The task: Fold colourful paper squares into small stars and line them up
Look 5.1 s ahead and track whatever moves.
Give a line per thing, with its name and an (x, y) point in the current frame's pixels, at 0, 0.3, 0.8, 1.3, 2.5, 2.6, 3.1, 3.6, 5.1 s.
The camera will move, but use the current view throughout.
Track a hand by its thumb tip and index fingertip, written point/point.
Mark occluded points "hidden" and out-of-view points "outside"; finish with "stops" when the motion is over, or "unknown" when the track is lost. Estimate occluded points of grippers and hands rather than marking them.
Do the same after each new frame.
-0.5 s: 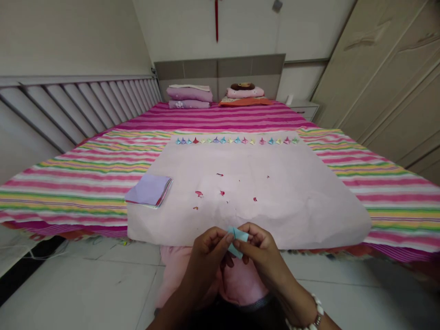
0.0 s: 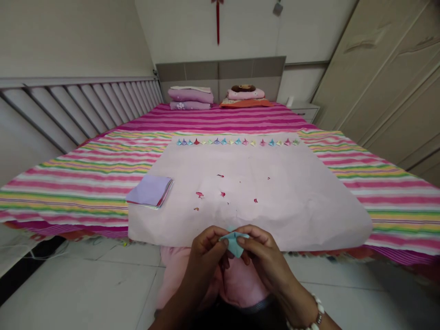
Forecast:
left hand: (231, 239)/(230, 241) (229, 240)/(233, 239) (237, 242)/(234, 228) (232, 236)/(224, 212) (240, 245)/(241, 253) (242, 245)/(246, 256) (234, 236)/(236, 238) (234, 237)/(234, 240) (227, 225)/(223, 242)
right hand: (237, 238)/(234, 237) (242, 241)/(239, 238) (240, 236)/(242, 238) (243, 232)/(240, 207) (243, 246)/(237, 237) (241, 243)/(240, 244) (237, 237)/(239, 240) (236, 239)/(238, 237) (235, 239)/(241, 246)

